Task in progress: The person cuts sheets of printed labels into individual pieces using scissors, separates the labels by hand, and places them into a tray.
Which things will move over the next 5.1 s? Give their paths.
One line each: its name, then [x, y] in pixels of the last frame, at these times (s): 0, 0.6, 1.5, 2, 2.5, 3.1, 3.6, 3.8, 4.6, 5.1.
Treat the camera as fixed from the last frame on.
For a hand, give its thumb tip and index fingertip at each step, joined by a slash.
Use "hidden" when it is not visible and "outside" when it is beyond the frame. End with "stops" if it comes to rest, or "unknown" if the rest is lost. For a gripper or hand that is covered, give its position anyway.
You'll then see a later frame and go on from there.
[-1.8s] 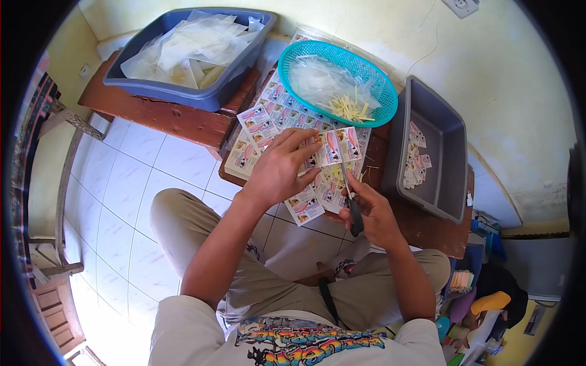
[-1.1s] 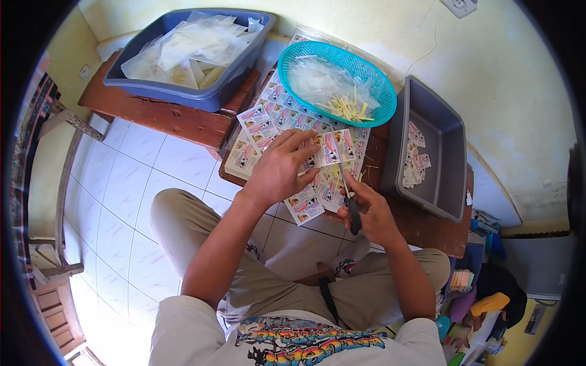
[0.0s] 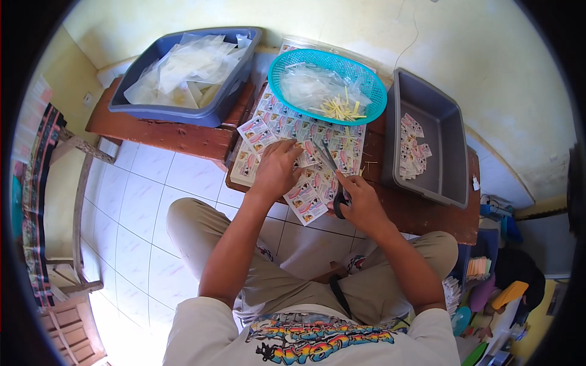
black-handled scissors: [337, 178] [326, 178] [334, 190] stops
small stack of single printed labels: hidden hidden [340, 162] [342, 159] [344, 153] [340, 146] [346, 150] [346, 156] [348, 161] [344, 156]
left hand: [300, 170]/[301, 149] [302, 169]/[301, 147] [317, 164]/[330, 153] [325, 166]/[334, 156] [334, 158]/[336, 147] [333, 154]/[331, 135] [341, 175]/[342, 140] [345, 177]/[349, 143] [346, 175]/[354, 150] [344, 168]/[347, 146]
right hand: [335, 205]/[336, 172] [332, 198]/[328, 172] [335, 173]/[350, 162] [339, 172]/[350, 154] [351, 159]/[352, 145] [343, 153]/[343, 142] [352, 155]/[352, 145] [348, 158]/[348, 147] [353, 161]/[352, 149] [352, 161]/[350, 145]

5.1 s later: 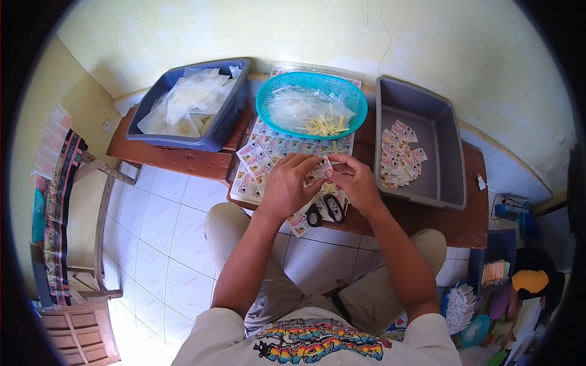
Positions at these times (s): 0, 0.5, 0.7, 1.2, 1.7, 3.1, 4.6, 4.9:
black-handled scissors: [322, 202] [322, 202] [322, 202] [322, 202] [322, 202] [319, 205] [338, 205] [338, 203]
small stack of single printed labels: [320, 169] [321, 170] [323, 169] [322, 158] [319, 158] [310, 161] [309, 151] [313, 152]
left hand: [318, 180]/[319, 160] [315, 184]/[319, 160] [307, 183]/[321, 161] [314, 175]/[312, 151] [312, 172]/[312, 153] [307, 172]/[306, 162] [312, 165]/[306, 154] [315, 166]/[309, 154]
right hand: [328, 173]/[327, 159] [328, 172]/[327, 162] [328, 171]/[327, 161] [328, 168]/[329, 157] [330, 167]/[328, 160] [322, 215]/[327, 189] [327, 231]/[334, 183] [326, 228]/[332, 180]

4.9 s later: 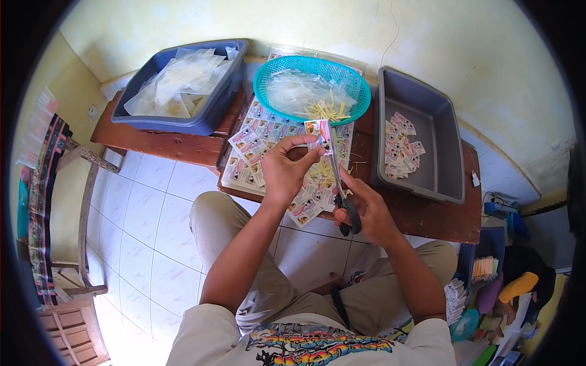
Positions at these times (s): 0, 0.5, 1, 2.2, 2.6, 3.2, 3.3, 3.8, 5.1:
right hand: [332, 218]/[338, 167] [331, 210]/[338, 162] [331, 208]/[338, 161] stops

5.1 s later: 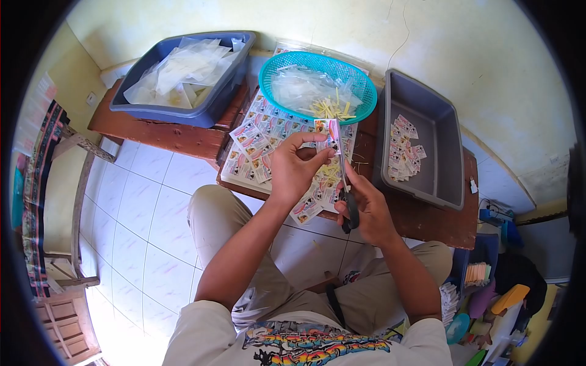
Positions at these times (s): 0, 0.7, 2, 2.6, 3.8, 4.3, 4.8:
black-handled scissors: [346, 189] [347, 188] [348, 186] [349, 186] [335, 182] [329, 183] [339, 193]
small stack of single printed labels: [327, 135] [329, 137] [331, 140] [330, 140] [317, 139] [317, 145] [326, 152]
left hand: [328, 153]/[320, 138] [331, 153]/[325, 140] [333, 155]/[326, 142] [333, 156]/[326, 142] [310, 150]/[309, 140] [305, 148]/[308, 142] [311, 153]/[315, 149]
right hand: [333, 206]/[343, 161] [333, 204]/[345, 159] [334, 202]/[346, 158] [334, 203]/[346, 158] [335, 204]/[333, 171] [337, 197]/[330, 173] [340, 171]/[337, 157]

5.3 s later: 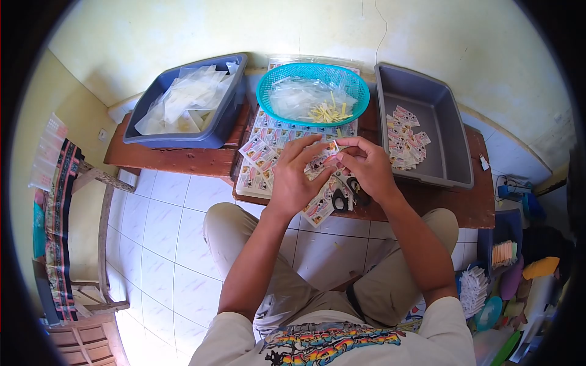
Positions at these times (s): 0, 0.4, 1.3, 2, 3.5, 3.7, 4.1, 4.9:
black-handled scissors: [343, 188] [343, 188] [340, 189] [347, 175] [349, 189] stops
right hand: [339, 156]/[336, 144] [336, 156]/[332, 145] [342, 202]/[342, 173] [351, 199]/[352, 167] [343, 206]/[343, 167] stops

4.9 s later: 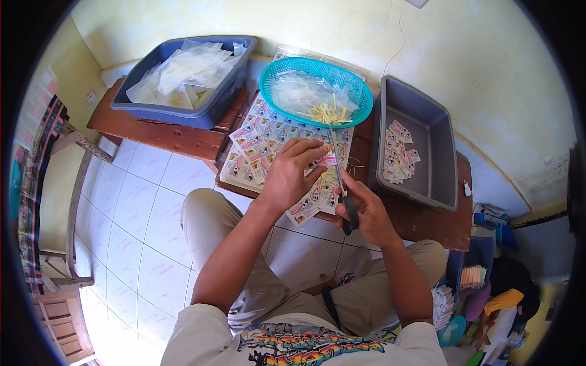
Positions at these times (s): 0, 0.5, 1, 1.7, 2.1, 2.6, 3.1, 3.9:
black-handled scissors: [344, 195] [343, 195] [343, 195] [343, 195] [342, 193] [337, 191] [331, 192] [337, 198]
small stack of single printed labels: [326, 156] [326, 156] [325, 156] [325, 156] [324, 158] [326, 160] [326, 165] [335, 171]
left hand: [322, 168]/[325, 151] [322, 168]/[325, 150] [321, 167]/[325, 150] [321, 167]/[324, 150] [320, 168]/[325, 149] [324, 169]/[328, 151] [321, 173]/[331, 154] [321, 182]/[343, 162]
right hand: [336, 208]/[339, 171] [335, 207]/[339, 171] [336, 209]/[339, 172] [335, 209]/[339, 172] [331, 209]/[339, 174] [339, 206]/[338, 177] [335, 205]/[334, 176] [339, 171]/[338, 165]

